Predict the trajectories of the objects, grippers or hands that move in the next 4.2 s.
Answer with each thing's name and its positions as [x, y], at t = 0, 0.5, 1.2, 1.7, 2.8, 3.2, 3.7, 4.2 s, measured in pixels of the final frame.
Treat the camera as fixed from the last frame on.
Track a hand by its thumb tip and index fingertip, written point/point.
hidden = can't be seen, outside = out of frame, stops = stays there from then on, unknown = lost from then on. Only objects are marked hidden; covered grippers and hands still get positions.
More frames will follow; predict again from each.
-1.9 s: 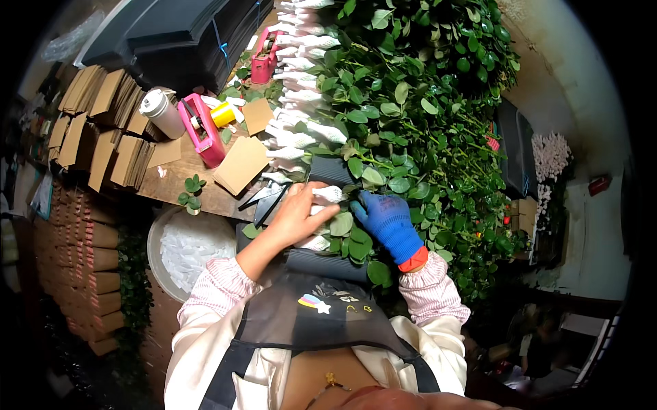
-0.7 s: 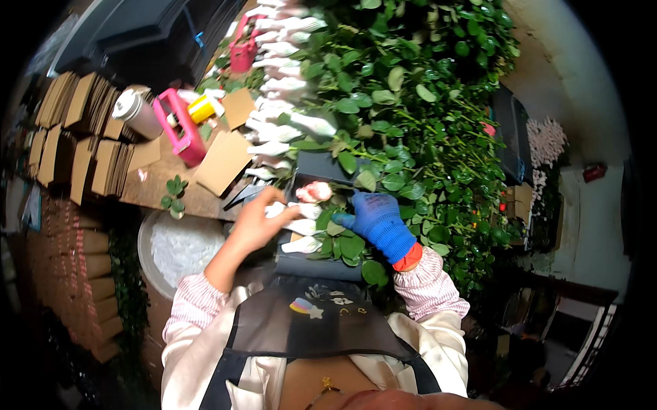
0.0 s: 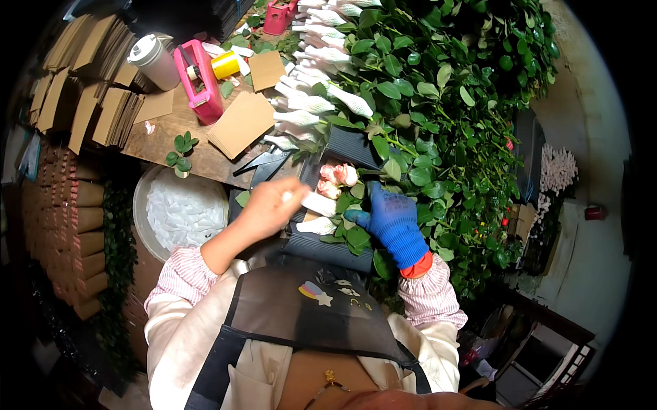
left hand: [306, 191]/[296, 200] [312, 219]/[300, 218] [315, 225]/[303, 180] [314, 233]/[319, 178] [324, 206]/[320, 183] [326, 200]/[322, 171] [329, 192]/[323, 179] [335, 192]/[325, 178]
right hand: [347, 216]/[373, 187] [338, 234]/[347, 226] [337, 230]/[341, 227] [338, 222]/[339, 216] [350, 193]/[352, 192] [349, 197]/[351, 192] [343, 182]/[354, 171] [353, 191]/[354, 171]

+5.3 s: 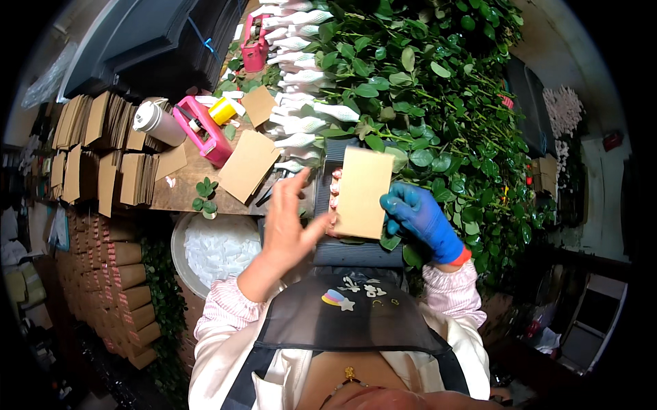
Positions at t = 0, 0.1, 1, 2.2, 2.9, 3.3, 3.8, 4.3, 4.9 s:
brown cardboard divider: [363, 193] [359, 206] [356, 192] hidden hidden hidden hidden hidden hidden
black stapler: [267, 193] [267, 193] [267, 193] [267, 193] [267, 193] [303, 203] [314, 211] [294, 241] [300, 204]
left hand: [332, 216]/[308, 171] [325, 205]/[319, 180] [350, 214]/[354, 176] [356, 221]/[358, 212] [305, 204]/[293, 191] [301, 233]/[297, 201] [296, 230]/[295, 209] [285, 235]/[285, 224] [291, 216]/[291, 210]
right hand: [384, 200]/[382, 207] [377, 210]/[380, 218] [372, 238]/[379, 211] [378, 205]/[364, 190] [381, 228]/[363, 204] [383, 227]/[366, 202] [383, 224]/[366, 201] stops

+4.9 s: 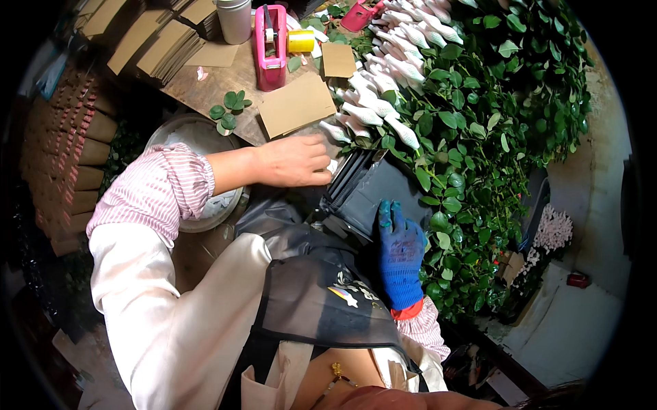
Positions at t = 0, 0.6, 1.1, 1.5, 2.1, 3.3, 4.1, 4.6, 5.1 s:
rose bunch in dark corrugated wrap: [374, 195] [378, 196] [376, 197] [392, 205] [401, 217] [398, 221] [377, 206] [396, 206] [405, 210]
black stapler: [324, 172] [341, 146] [344, 145] [312, 147] [381, 239] [394, 252] [318, 138] [311, 155] [311, 155]
left hand: [313, 178]/[316, 173] [320, 144]/[336, 123] [336, 131]/[342, 126] [286, 143]/[305, 120] [372, 238]/[421, 198] [376, 230]/[408, 211] [308, 163]/[325, 137] [266, 49]/[260, 65] [292, 90]/[281, 96]
right hand: [390, 232]/[387, 202] [388, 233]/[385, 203] [386, 234]/[385, 205] [374, 245]/[389, 216] [382, 263]/[426, 246] [385, 276]/[405, 261] [405, 251]/[424, 238] [383, 245]/[385, 229] [394, 247]/[401, 230]

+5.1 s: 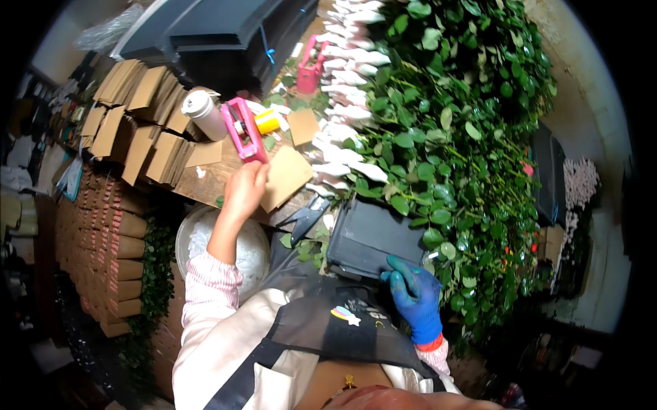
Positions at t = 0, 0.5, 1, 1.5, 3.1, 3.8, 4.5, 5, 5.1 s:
strip of clear tape: [262, 169] [359, 236] [360, 235] [352, 235] hidden hidden hidden hidden hidden
left hand: [268, 169]/[264, 176] [368, 236]/[345, 239] [365, 239]/[343, 242] [336, 237]/[342, 243] [243, 141]/[240, 148] [253, 172]/[259, 177] [359, 199]/[369, 194] [430, 212]/[437, 208] [431, 215]/[445, 214]
right hand: [391, 275]/[392, 258] [382, 283]/[382, 267] [374, 248]/[372, 226] [366, 250]/[367, 227] [328, 266]/[315, 241] [285, 224]/[289, 221] [374, 310]/[355, 303] [390, 288]/[375, 287] [390, 283]/[376, 282]

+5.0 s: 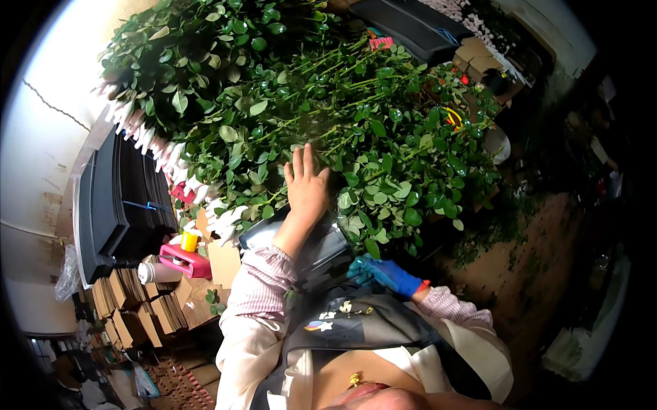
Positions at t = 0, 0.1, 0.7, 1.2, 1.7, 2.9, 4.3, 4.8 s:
rose bunch in dark corrugated wrap: [313, 246] [310, 245] [294, 243] [320, 209] [434, 258] [468, 296] hidden hidden
dark corrugated wrapping sheet: [74, 272] [74, 272] [74, 272] [74, 272] [74, 272] [74, 272] [74, 272] [58, 253]
left hand: [323, 180]/[327, 170] [320, 183]/[329, 169] [236, 260]/[238, 258] [252, 256]/[268, 247] [383, 306]/[389, 254] [303, 245]/[299, 230] [107, 255]/[97, 260] [81, 251]/[79, 257]
right hand: [363, 258]/[354, 268] [361, 254]/[354, 263] [301, 287]/[296, 274] [266, 302]/[270, 288] [447, 275]/[425, 268] [478, 315]/[474, 310] [316, 275]/[304, 269] [314, 282]/[299, 271]

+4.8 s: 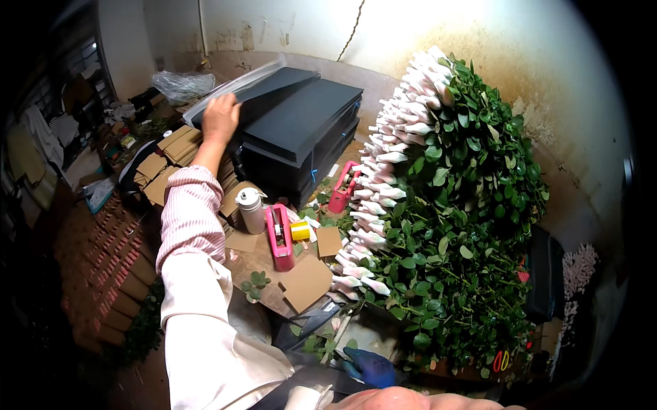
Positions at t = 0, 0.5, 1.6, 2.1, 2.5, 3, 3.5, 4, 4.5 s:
dark corrugated wrapping sheet: [262, 90] [385, 354] [377, 355] [373, 354] [373, 353] [381, 340] [391, 337] [394, 335] [383, 343]
brown cardboard divider: [306, 282] [306, 282] [306, 282] [306, 282] [306, 282] [306, 282] [306, 282] [316, 317] [357, 338]
left hand: [242, 107]/[235, 106] [429, 327]/[449, 333] [346, 344]/[341, 362] [362, 357]/[379, 330] [363, 357]/[381, 329] [364, 357]/[380, 329] [368, 355]/[381, 331] [366, 351]/[371, 342] [341, 343]/[349, 327]
right hand: [346, 367]/[347, 350] [440, 324]/[458, 301] [422, 334]/[421, 320] [413, 341]/[416, 320] [393, 328]/[401, 306] [380, 387]/[382, 365] [338, 333]/[331, 313] [342, 327]/[336, 310] [369, 340]/[368, 350]

